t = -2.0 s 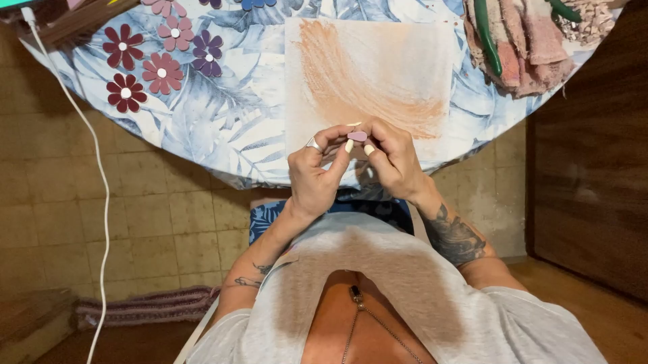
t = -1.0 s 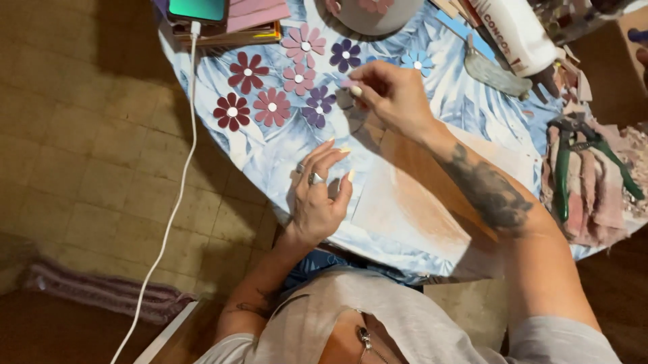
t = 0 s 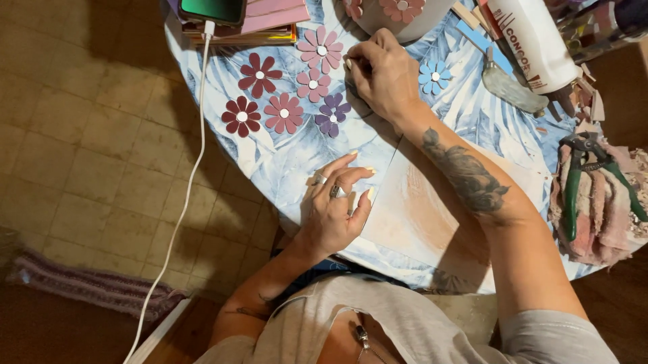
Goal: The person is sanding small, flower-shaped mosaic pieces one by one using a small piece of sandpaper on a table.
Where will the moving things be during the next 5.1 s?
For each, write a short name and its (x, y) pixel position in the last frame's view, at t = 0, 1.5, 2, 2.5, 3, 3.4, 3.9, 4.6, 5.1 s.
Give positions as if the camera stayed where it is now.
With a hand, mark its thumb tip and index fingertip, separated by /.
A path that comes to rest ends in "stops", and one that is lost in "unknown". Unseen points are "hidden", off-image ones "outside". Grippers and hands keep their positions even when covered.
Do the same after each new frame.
small pink petal-shaped mosaic piece: (346, 59) (330, 54) (333, 54) (424, 190) (483, 240) (470, 249) hidden hidden hidden
left hand: (365, 188)/(368, 173) (363, 186)/(365, 172) (365, 187)/(367, 174) (420, 203)/(423, 184) (487, 249)/(495, 235) (471, 252)/(476, 239) (435, 297)/(450, 262) (430, 307)/(447, 262) (425, 303)/(447, 263)
right hand: (353, 59)/(353, 53) (333, 55)/(345, 56) (340, 57)/(352, 57) (425, 192)/(432, 190) (497, 234)/(471, 235) (473, 245)/(462, 258) (476, 267)/(486, 272) (483, 265)/(490, 269) (438, 173)/(444, 172)

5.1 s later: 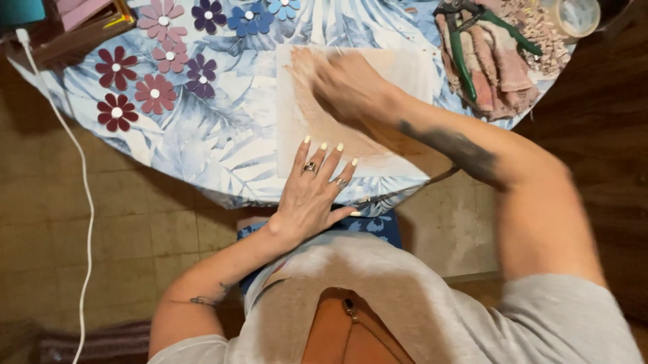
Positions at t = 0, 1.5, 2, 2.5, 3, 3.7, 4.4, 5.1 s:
small pink petal-shaped mosaic piece: hidden (369, 118) (344, 122) (351, 115) (350, 118) (352, 130) hidden hidden
left hand: (354, 212)/(354, 166) (342, 178)/(333, 136) (331, 131)/(346, 102) (337, 123)/(346, 101) (348, 123)/(346, 120) (353, 147)/(349, 124) (357, 200)/(357, 163) (350, 206)/(356, 165)
right hand: (316, 88)/(321, 84) (372, 118)/(372, 130) (347, 121)/(345, 134) (361, 108)/(352, 126) (361, 110)/(352, 129) (354, 126)/(359, 140) (379, 150)/(387, 148) (391, 157)/(398, 156)

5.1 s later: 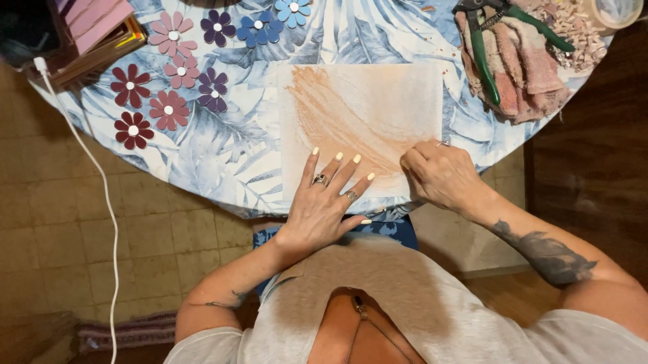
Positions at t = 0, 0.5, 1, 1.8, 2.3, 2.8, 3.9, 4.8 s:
small pink petal-shaped mosaic piece: hidden hidden hidden (385, 138) (378, 142) (378, 156) (373, 160) (377, 163)
left hand: (366, 219)/(371, 179) (369, 225)/(372, 177) (368, 229)/(370, 182) (374, 189)/(367, 164) (365, 172)/(362, 151) (370, 165)/(372, 159) (373, 170)/(370, 155) (372, 173)/(371, 156)
right hand: (408, 168)/(415, 166) (333, 97)/(333, 104) (327, 103)/(333, 102) (388, 133)/(386, 146) (382, 135)/(382, 153) (382, 148)/(381, 162) (374, 154)/(383, 181) (377, 156)/(387, 172)

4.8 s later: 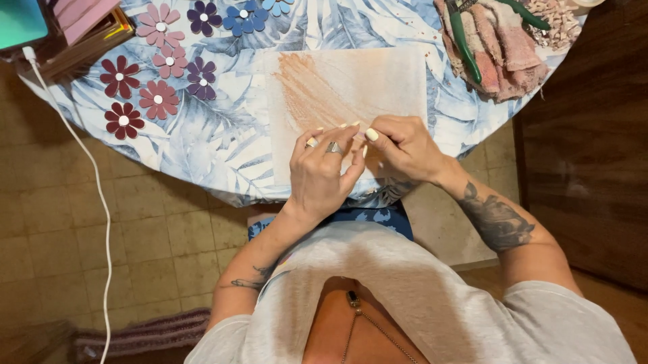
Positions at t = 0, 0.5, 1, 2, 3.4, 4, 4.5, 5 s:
small pink petal-shaped mosaic piece: (364, 139) hidden hidden hidden (368, 121) (368, 129) (367, 134) (365, 138)
left hand: (360, 149)/(358, 130) (364, 189)/(358, 145) (365, 199)/(357, 146) (368, 200)/(360, 142) (365, 133)/(365, 116) (367, 137)/(371, 123) (365, 138)/(369, 126) (359, 133)/(361, 137)
right hand: (364, 132)/(376, 149) (359, 114)/(367, 115) (392, 136)/(402, 134) (302, 62)/(321, 76) (371, 119)/(381, 137) (372, 123)/(375, 143) (367, 131)/(377, 143) (369, 135)/(381, 149)

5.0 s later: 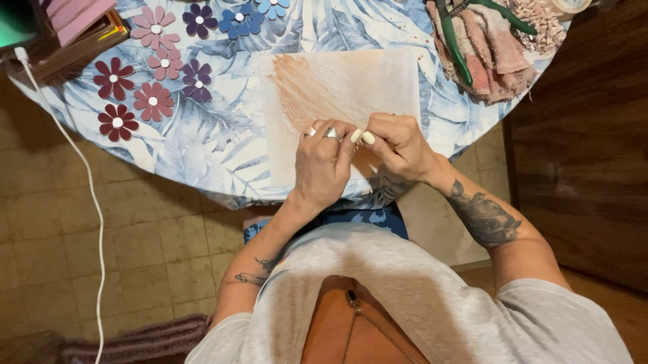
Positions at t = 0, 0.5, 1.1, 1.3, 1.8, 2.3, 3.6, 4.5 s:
small pink petal-shaped mosaic piece: (360, 139) hidden hidden hidden hidden (375, 119) (362, 136) hidden
left hand: (355, 133)/(357, 138) (352, 152)/(351, 136) (353, 176)/(348, 140) (356, 177)/(346, 142) (358, 180)/(348, 143) (363, 142)/(354, 112) (361, 143)/(360, 133) (361, 178)/(350, 144)
right hand: (365, 135)/(376, 149) (387, 134)/(398, 138) (318, 84)/(325, 87) (380, 128)/(389, 132) (339, 105)/(349, 104) (380, 114)/(382, 131) (365, 133)/(369, 145) (362, 134)/(369, 131)

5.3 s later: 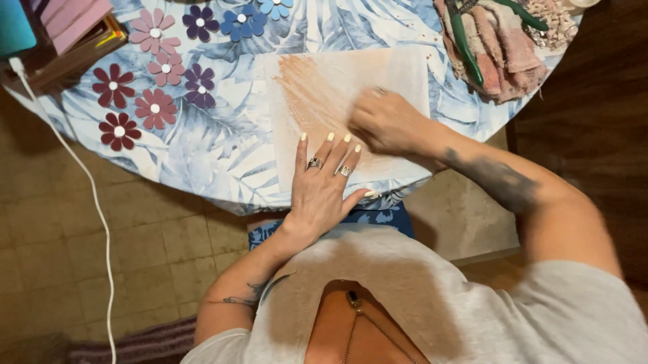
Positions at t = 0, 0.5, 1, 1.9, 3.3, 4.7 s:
right hand: (346, 126)/(357, 124) (402, 144)/(411, 143) (339, 103)/(348, 114) (420, 135)/(424, 130) (408, 135)/(419, 133) (338, 120)/(347, 119)

